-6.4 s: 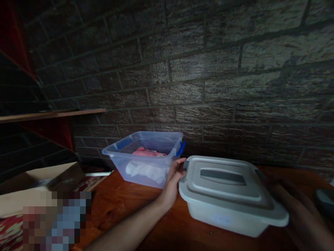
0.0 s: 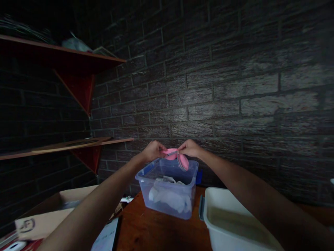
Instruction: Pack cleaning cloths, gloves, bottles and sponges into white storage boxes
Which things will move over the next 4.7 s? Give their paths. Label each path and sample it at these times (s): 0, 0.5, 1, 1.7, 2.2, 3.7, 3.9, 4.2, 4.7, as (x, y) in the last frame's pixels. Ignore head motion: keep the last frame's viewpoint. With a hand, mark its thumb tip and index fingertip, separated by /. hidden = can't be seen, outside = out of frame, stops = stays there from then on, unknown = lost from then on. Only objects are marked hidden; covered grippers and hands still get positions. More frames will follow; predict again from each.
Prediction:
pink cleaning cloth with gray trim: (176, 156) (207, 160) (224, 167) (238, 177) (243, 182) (241, 178) (239, 177) (235, 179) (233, 171)
left hand: (168, 156)/(167, 153) (200, 152)/(200, 152) (209, 140)/(209, 144) (201, 145)/(205, 151) (199, 145)/(202, 143) (196, 145)/(197, 143) (196, 145)/(197, 144) (196, 144)/(196, 144) (195, 144)/(194, 145)
right hand: (177, 152)/(178, 152) (208, 152)/(210, 155) (245, 158)/(239, 159) (262, 145)/(255, 154) (273, 146)/(264, 149) (274, 146)/(271, 145) unknown

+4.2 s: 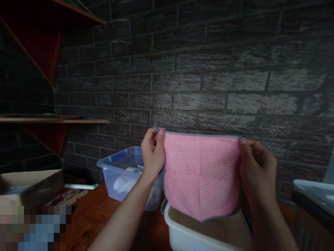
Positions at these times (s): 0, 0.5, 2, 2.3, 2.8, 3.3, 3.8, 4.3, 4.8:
pink cleaning cloth with gray trim: (201, 174) (201, 165) (206, 168) (203, 168) (205, 167) (208, 170) (176, 193) (202, 201) (215, 188)
left hand: (165, 131)/(167, 132) (163, 131)/(164, 133) (166, 132)/(168, 129) (164, 131)/(165, 128) (166, 132)/(166, 130) (167, 133)/(167, 136) (169, 137)/(168, 139) (207, 167)/(206, 149) (191, 154)/(189, 161)

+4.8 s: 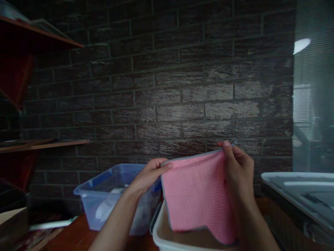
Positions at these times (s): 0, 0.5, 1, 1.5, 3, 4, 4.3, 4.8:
pink cleaning cloth with gray trim: (198, 195) (188, 176) (185, 178) (182, 193) (181, 173) (179, 175) (173, 173) (176, 169)
left hand: (174, 165)/(174, 172) (158, 151)/(161, 154) (155, 150)/(157, 155) (156, 153)/(158, 149) (156, 153)/(160, 150) (160, 157)/(159, 152) (153, 152)/(153, 150) (155, 154)/(153, 149)
right hand: (224, 143)/(218, 143) (222, 144)/(218, 142) (221, 145)/(215, 143) (211, 148)/(213, 148) (212, 152)/(209, 149) (204, 161)/(205, 149) (202, 163)/(199, 154) (201, 158)/(202, 153)

